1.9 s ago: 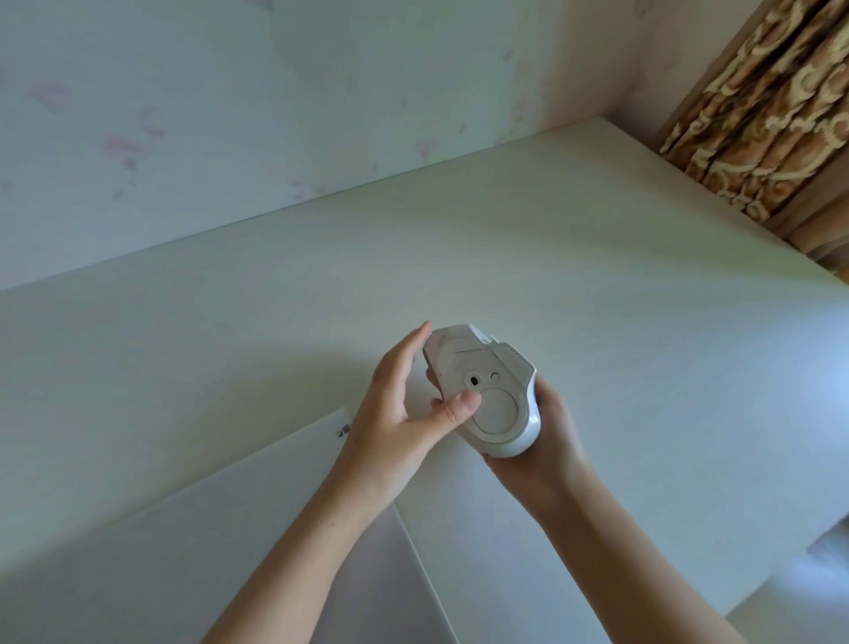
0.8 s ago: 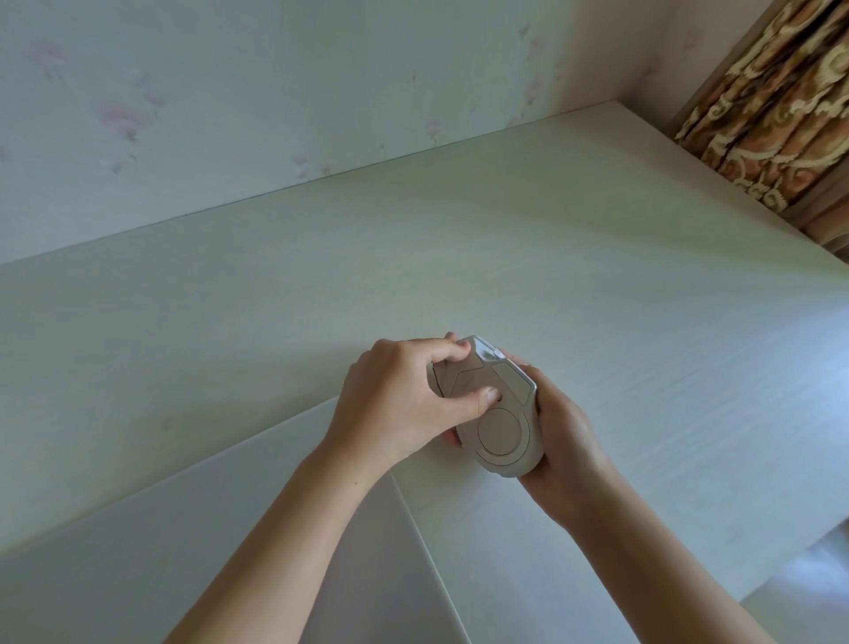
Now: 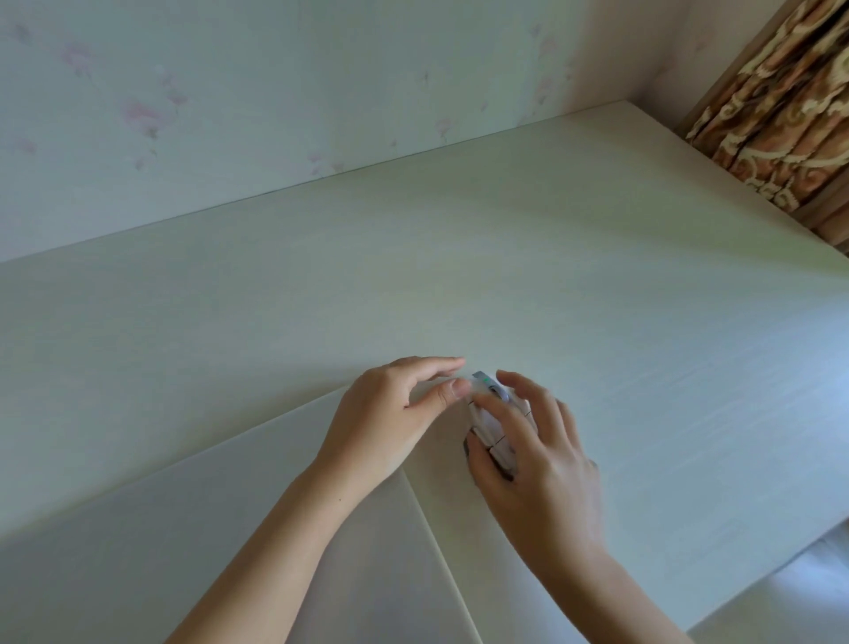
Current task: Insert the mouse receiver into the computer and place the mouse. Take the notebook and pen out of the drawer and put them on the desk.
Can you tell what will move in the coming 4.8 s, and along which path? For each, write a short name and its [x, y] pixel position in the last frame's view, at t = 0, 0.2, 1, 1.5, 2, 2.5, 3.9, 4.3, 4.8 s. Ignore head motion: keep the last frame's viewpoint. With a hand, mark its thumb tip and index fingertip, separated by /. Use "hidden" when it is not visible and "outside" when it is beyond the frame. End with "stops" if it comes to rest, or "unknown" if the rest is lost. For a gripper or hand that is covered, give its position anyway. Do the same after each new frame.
white wireless mouse: [501, 428] [490, 442] [484, 470] [498, 512] [498, 512] [498, 512] hidden hidden hidden
left hand: [469, 383]/[467, 359] [470, 404]/[469, 389] [455, 447]/[453, 413] unknown
right hand: [473, 433]/[476, 396] [468, 462]/[465, 417] [463, 483]/[480, 435] unknown

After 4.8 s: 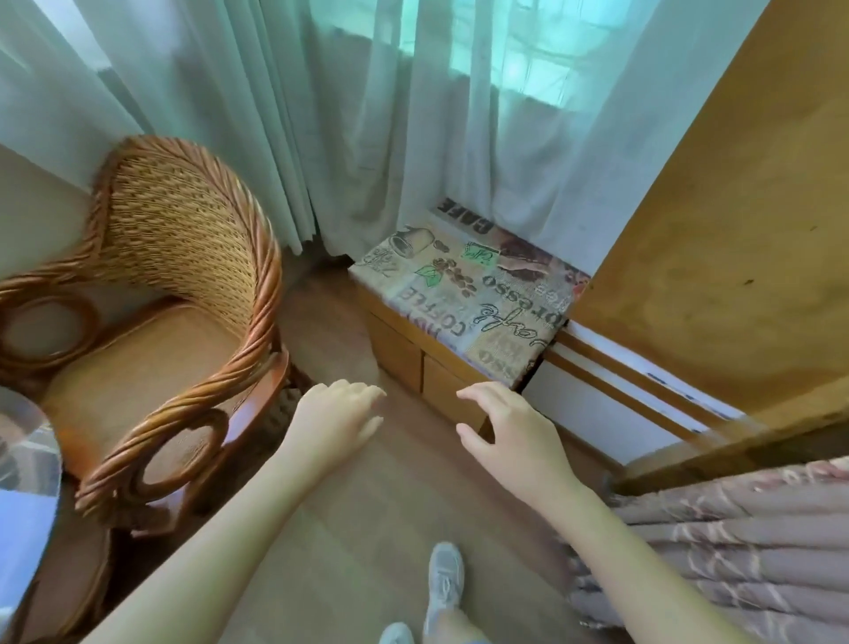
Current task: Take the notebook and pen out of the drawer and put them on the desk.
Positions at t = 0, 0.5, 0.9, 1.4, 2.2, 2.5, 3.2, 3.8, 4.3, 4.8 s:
light wooden drawer: [427, 341] [427, 341] [427, 341] [427, 345] [413, 361] [406, 350] [398, 357] [402, 366] stops
left hand: [376, 420]/[376, 402] [404, 332]/[405, 324] [395, 309]/[405, 328] [390, 315]/[415, 334] [369, 335]/[375, 353] [387, 351]/[392, 333] [380, 357]/[368, 364] [391, 346]/[389, 324] [393, 328]/[384, 325] [398, 329]/[393, 320]
right hand: [460, 424]/[457, 394] [434, 333]/[436, 321] [409, 347]/[412, 339] [450, 361]/[441, 362] [431, 388]/[417, 382] [408, 366]/[408, 365] [398, 374]/[401, 382] [415, 367]/[419, 359] [430, 361]/[433, 360] [431, 364]/[440, 349]

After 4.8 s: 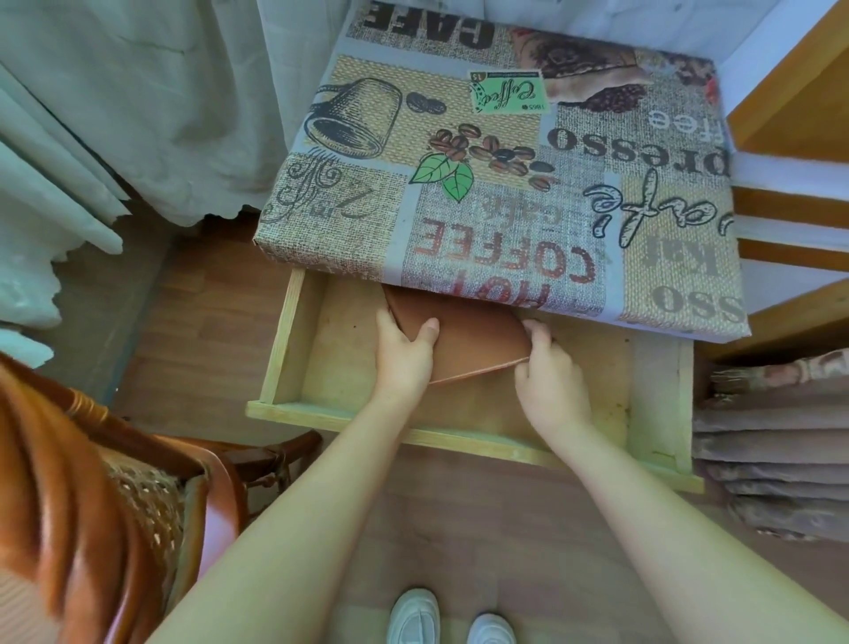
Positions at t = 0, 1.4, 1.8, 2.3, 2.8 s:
light wooden drawer: [478, 392] [497, 386] [520, 366] [541, 338] hidden
brown leather notebook: [458, 332] [446, 468] [506, 475] [481, 293] hidden
slim white-gray pen: hidden [535, 310] [544, 265] [543, 211] [686, 168]
left hand: [432, 321]/[403, 305] [387, 414]/[373, 397] [386, 417]/[395, 387] [410, 318]/[413, 299] [488, 279]/[454, 180]
right hand: [531, 359]/[528, 320] [518, 432]/[545, 338] [527, 400]/[548, 298] [568, 291]/[550, 253] [671, 261]/[649, 220]

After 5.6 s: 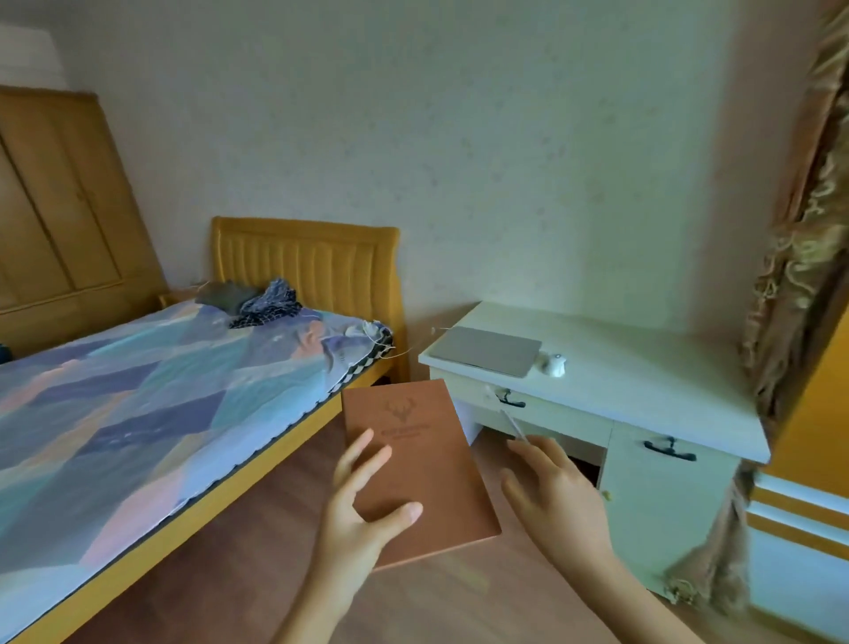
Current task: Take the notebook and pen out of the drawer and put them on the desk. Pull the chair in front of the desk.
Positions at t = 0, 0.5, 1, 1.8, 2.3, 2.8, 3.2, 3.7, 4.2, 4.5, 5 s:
brown leather notebook: [418, 467] [501, 349] [566, 332] [615, 357] [611, 366] stops
slim white-gray pen: [511, 420] [569, 340] [615, 334] [658, 367] [656, 377] [649, 378] stops
left hand: [422, 501]/[394, 446] [500, 368]/[493, 337] [562, 340]/[562, 324] [617, 363]/[613, 352] [612, 371]/[605, 360] [609, 379]/[601, 358] [610, 378]/[601, 357] [606, 366]/[598, 356] [627, 314]/[629, 307] [643, 310]/[650, 303] [720, 354]/[736, 342]
right hand: [508, 483]/[507, 452] [555, 356]/[560, 346] [596, 335]/[603, 332] [647, 361]/[651, 359] [640, 372]/[650, 369] [634, 361]/[649, 377] [635, 361]/[648, 378] [641, 374]/[651, 371] [666, 328]/[673, 323] [683, 326]/[696, 318] [793, 407]/[818, 397]

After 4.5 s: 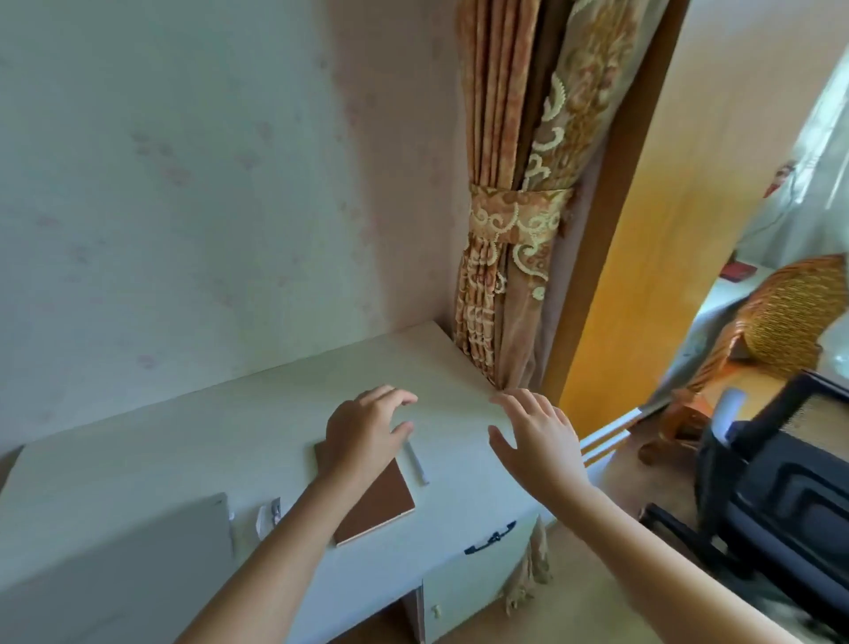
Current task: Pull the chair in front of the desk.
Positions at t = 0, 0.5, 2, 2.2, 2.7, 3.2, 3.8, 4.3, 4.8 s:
black office chair: [783, 505] [783, 505] outside outside outside outside outside hidden hidden
left hand: [410, 422]/[411, 400] [615, 502]/[627, 471] outside outside outside outside outside outside unknown
right hand: [491, 430]/[494, 402] [804, 593]/[807, 547] outside outside outside outside outside unknown

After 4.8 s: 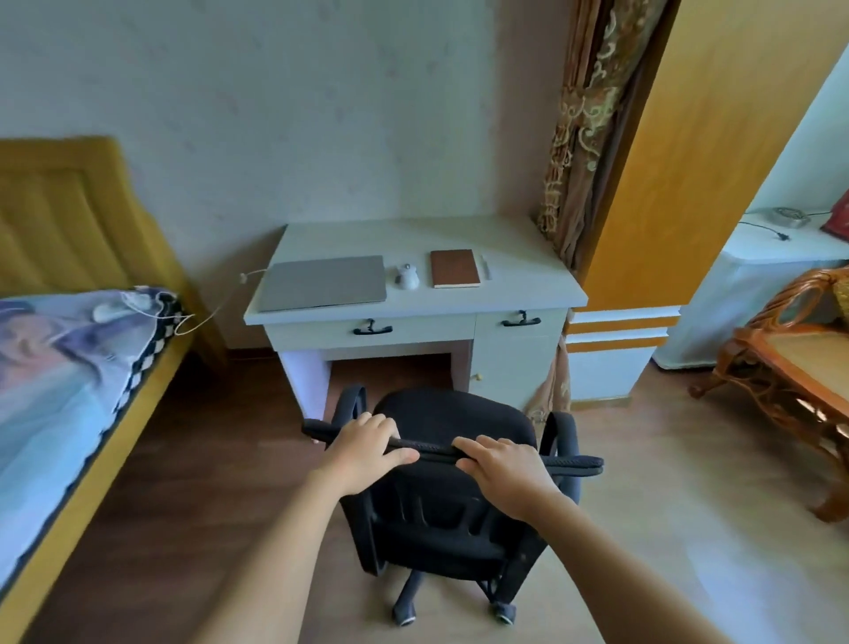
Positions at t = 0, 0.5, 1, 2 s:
black office chair: [451, 491] [395, 485] [359, 436] [364, 385]
left hand: [417, 451]/[393, 449] [357, 443]/[344, 444] [335, 398]/[326, 398] [344, 344]/[336, 347]
right hand: [459, 456]/[452, 434] [402, 443]/[395, 426] [377, 395]/[374, 385] [381, 342]/[379, 335]

